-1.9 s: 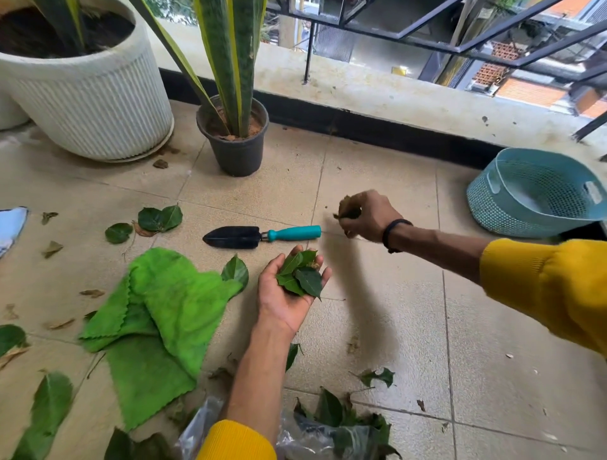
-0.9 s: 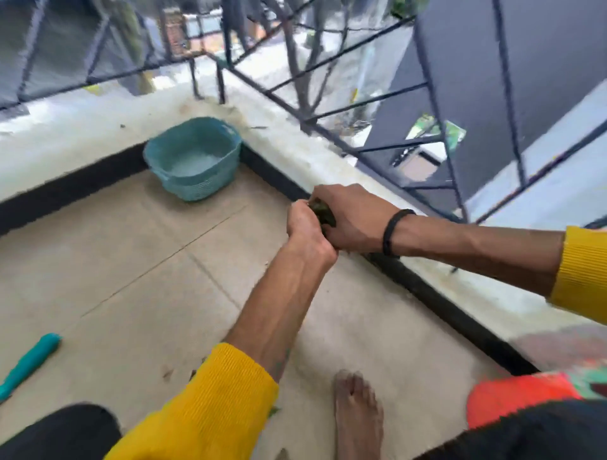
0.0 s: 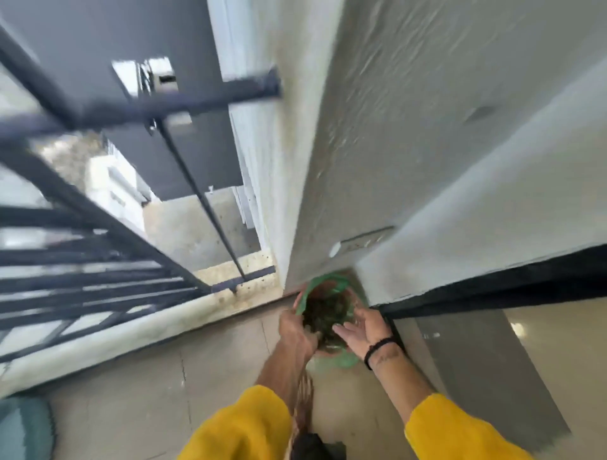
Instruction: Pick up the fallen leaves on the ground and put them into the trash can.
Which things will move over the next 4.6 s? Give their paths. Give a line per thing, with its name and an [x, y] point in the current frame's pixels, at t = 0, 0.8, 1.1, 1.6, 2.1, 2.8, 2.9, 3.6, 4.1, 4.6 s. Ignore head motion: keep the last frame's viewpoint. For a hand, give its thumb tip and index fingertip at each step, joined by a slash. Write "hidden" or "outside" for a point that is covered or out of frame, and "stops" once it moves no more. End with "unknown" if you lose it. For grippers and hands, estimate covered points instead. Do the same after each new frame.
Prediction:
left hand: [300, 305]/[309, 290] outside outside outside outside outside outside outside outside outside
right hand: [349, 311]/[348, 309] outside outside outside outside outside outside outside outside outside

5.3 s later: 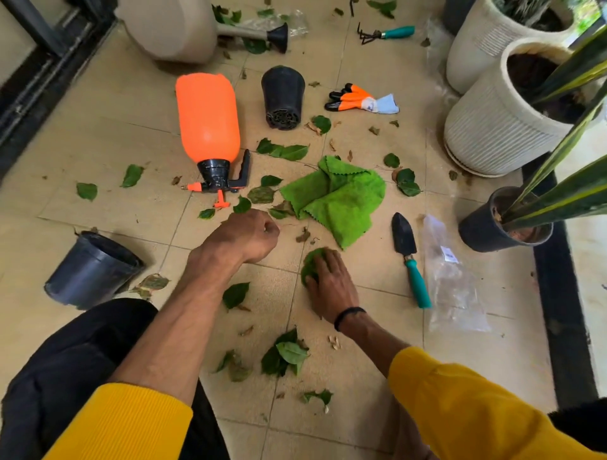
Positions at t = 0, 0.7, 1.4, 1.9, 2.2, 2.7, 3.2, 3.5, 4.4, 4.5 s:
handful of green and dry leaves: hidden hidden [313, 240] [296, 266] [288, 284] [273, 287] [290, 280] [293, 272] [252, 267] [255, 266]
left hand: [276, 220]/[274, 220] [292, 221]/[285, 226] [277, 243]/[297, 246] [297, 249]/[311, 249] [290, 269]/[298, 270] [267, 276]/[282, 275] [291, 267]/[308, 267] [283, 259]/[297, 260] [241, 259]/[256, 255] [243, 259]/[258, 254]
right hand: [310, 273]/[318, 252] [308, 328]/[310, 285] [305, 253]/[305, 248] [349, 274]/[361, 257] [314, 342]/[332, 296] [320, 308]/[320, 304] [305, 280]/[302, 262] [331, 312]/[341, 298] [280, 334]/[281, 329] [289, 313]/[293, 308]

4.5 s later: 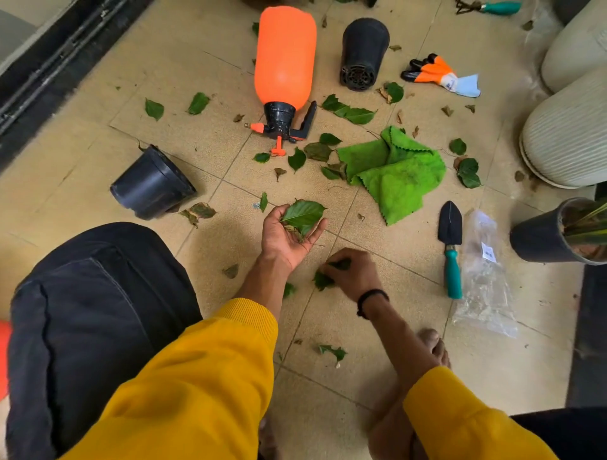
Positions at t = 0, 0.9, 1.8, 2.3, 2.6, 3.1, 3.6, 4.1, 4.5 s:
handful of green and dry leaves: [303, 216] [348, 222] [288, 186] [255, 218] [233, 240] [199, 274] [194, 299] [207, 292] [240, 271]
left hand: [293, 206]/[308, 205] [339, 206]/[354, 203] [268, 179]/[284, 168] unknown
right hand: [325, 269]/[330, 265] [394, 239]/[398, 235] [318, 257]/[321, 256] unknown

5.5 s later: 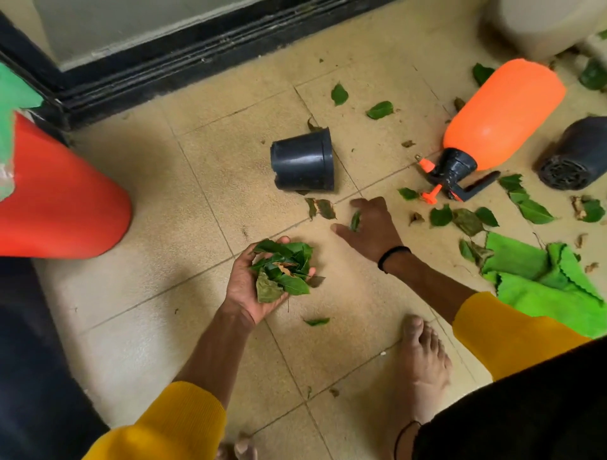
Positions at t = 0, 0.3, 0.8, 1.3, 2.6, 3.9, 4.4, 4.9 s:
handful of green and dry leaves: [282, 268] [263, 269] [265, 272] [194, 173] outside hidden hidden hidden
handful of green and dry leaves: hidden hidden hidden hidden hidden hidden [320, 322] [348, 338]
left hand: [269, 242]/[289, 242] [248, 243]/[268, 239] [252, 247]/[273, 244] [169, 155]/[193, 136] outside unknown
right hand: [330, 230]/[349, 203] [302, 211]/[321, 199] [311, 226]/[316, 221] [193, 166]/[194, 158] [135, 104]/[117, 98] [317, 292]/[317, 291] [325, 326]/[317, 308] [346, 338]/[344, 337]

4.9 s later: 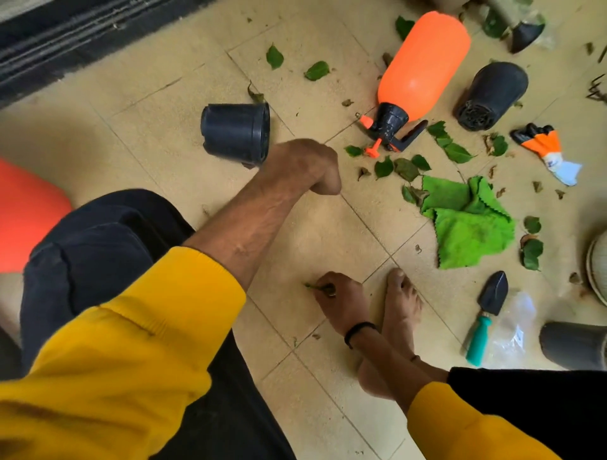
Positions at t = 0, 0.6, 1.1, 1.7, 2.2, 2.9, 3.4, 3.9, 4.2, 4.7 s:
handful of green and dry leaves: [321, 287] [364, 191] [366, 189] [346, 183] [357, 179] [335, 179] [319, 171] [306, 178] [312, 193] [250, 208]
left hand: [334, 188]/[316, 184] [363, 178]/[381, 177] [362, 176]/[375, 174] [339, 169]/[351, 166] [344, 159]/[362, 154] [325, 162]/[334, 151] [305, 152]/[317, 146] [292, 159]/[305, 152] [300, 173]/[311, 168] [233, 191]/[244, 182]
right hand: [319, 288]/[317, 287] [402, 169]/[412, 160] [377, 170]/[405, 157] [382, 170]/[387, 170] [387, 156]/[396, 147] [369, 174]/[373, 168] [348, 150]/[356, 136] [360, 151]/[356, 151] [358, 180]/[356, 178] [279, 185]/[271, 176]

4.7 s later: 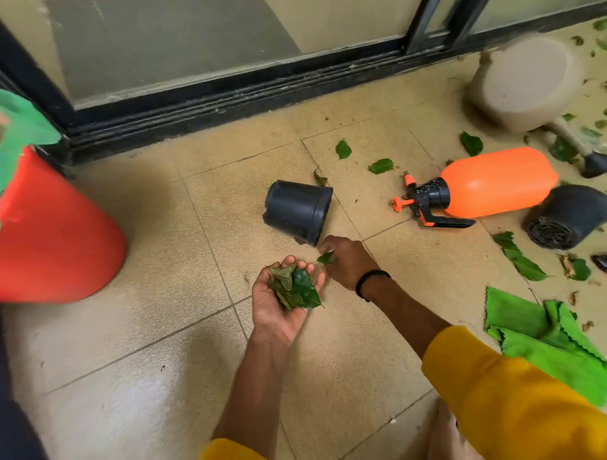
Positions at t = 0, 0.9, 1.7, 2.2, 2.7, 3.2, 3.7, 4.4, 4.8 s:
handful of green and dry leaves: [295, 286] [281, 278] [282, 271] [266, 272] [261, 270] [235, 274] [186, 262] outside outside
small black plastic pot: [298, 211] [298, 211] [261, 191] [269, 185] stops
left hand: [281, 265]/[295, 258] [264, 261]/[274, 251] [266, 252]/[276, 243] [249, 256]/[257, 245] [244, 254]/[251, 245] [220, 259]/[227, 250] [173, 247]/[182, 236] outside outside
right hand: [327, 266]/[321, 255] [295, 235]/[300, 236] [289, 187]/[290, 183] [280, 195]/[281, 192] [309, 281]/[290, 261] [261, 314]/[278, 272] [194, 260]/[198, 249] outside [14, 3]/[14, 1]

